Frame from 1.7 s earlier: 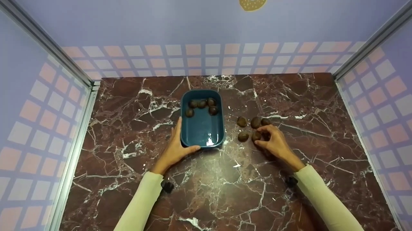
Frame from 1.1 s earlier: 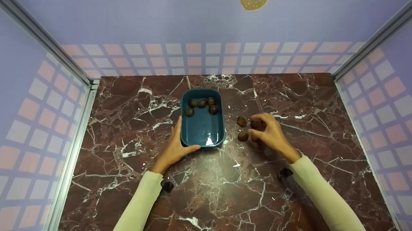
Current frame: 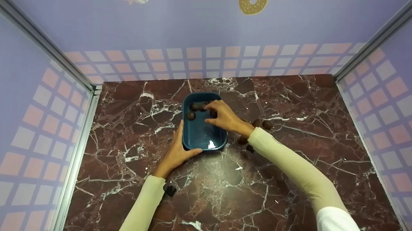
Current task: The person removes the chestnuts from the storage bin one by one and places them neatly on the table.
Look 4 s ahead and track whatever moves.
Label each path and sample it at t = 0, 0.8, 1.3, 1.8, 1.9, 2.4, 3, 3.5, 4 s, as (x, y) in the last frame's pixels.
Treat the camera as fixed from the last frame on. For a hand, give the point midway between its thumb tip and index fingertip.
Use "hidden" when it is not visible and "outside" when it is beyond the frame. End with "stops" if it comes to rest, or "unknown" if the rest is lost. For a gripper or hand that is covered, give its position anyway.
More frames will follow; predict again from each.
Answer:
brown chestnut: (191, 116) (191, 116) (191, 117) (191, 124) (191, 125) (199, 124) (213, 125) (231, 125) (249, 132)
right hand: (203, 112) (195, 111) (189, 115) (191, 121) (192, 122) (198, 122) (213, 122) (231, 124) (249, 131)

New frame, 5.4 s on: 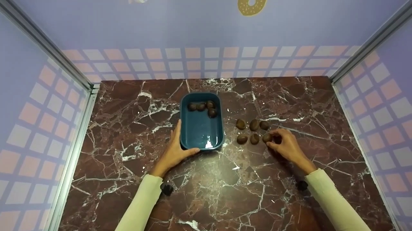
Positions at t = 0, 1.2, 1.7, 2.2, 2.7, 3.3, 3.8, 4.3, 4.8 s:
brown chestnut: (212, 113) (212, 113) (212, 113) (212, 113) (211, 116) (211, 118) (207, 124) (208, 122) (230, 122)
right hand: (266, 136) (235, 117) (220, 112) (210, 112) (207, 114) (209, 114) (205, 122) (206, 121) (228, 121)

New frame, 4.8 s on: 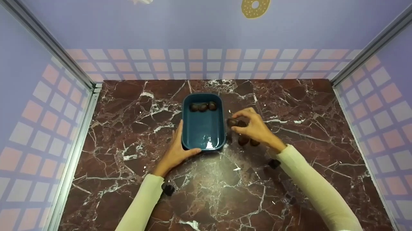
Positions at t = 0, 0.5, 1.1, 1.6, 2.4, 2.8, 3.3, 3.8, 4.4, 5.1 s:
brown chestnut: (232, 123) (261, 125) (279, 128) stops
brown chestnut: (194, 107) (194, 107) (194, 107) (194, 107) (194, 107) (194, 107) (194, 107) (193, 106) (192, 109) (191, 114)
right hand: (230, 122) (257, 124) (277, 125) (275, 124) (231, 111) (212, 108) (199, 105) (193, 104) (192, 108) (189, 112)

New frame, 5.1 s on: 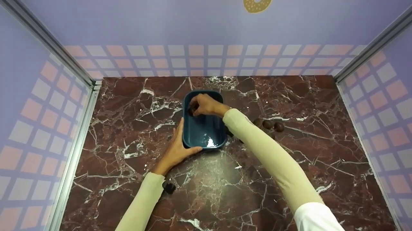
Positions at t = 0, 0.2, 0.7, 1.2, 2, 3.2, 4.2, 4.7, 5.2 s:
brown chestnut: (192, 112) (193, 116) (193, 121) (199, 119) (230, 115) (279, 129) (283, 137) stops
right hand: (190, 109) (191, 114) (192, 120) (198, 118) (229, 114) (279, 128) (282, 135) (267, 122) (237, 116)

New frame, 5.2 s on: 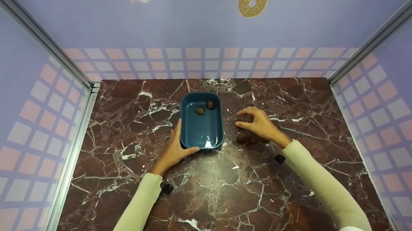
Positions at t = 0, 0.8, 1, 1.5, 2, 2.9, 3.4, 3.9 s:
brown chestnut: (200, 110) (200, 110) (200, 110) (200, 110) (194, 117) (189, 121) (190, 121) (194, 122)
right hand: (234, 117) (210, 109) (206, 108) (199, 110) (194, 113) (189, 120) (189, 120) (193, 121)

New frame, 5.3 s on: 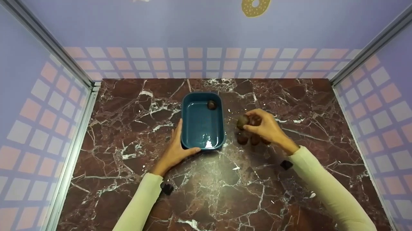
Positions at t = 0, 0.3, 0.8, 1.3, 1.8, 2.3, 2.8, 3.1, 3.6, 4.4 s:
brown chestnut: (243, 120) (259, 119) (277, 119) (286, 124) (287, 127) stops
right hand: (243, 119) (258, 118) (274, 118) (284, 123) (286, 126) (286, 126) (279, 119) (264, 116) (240, 111) (213, 104)

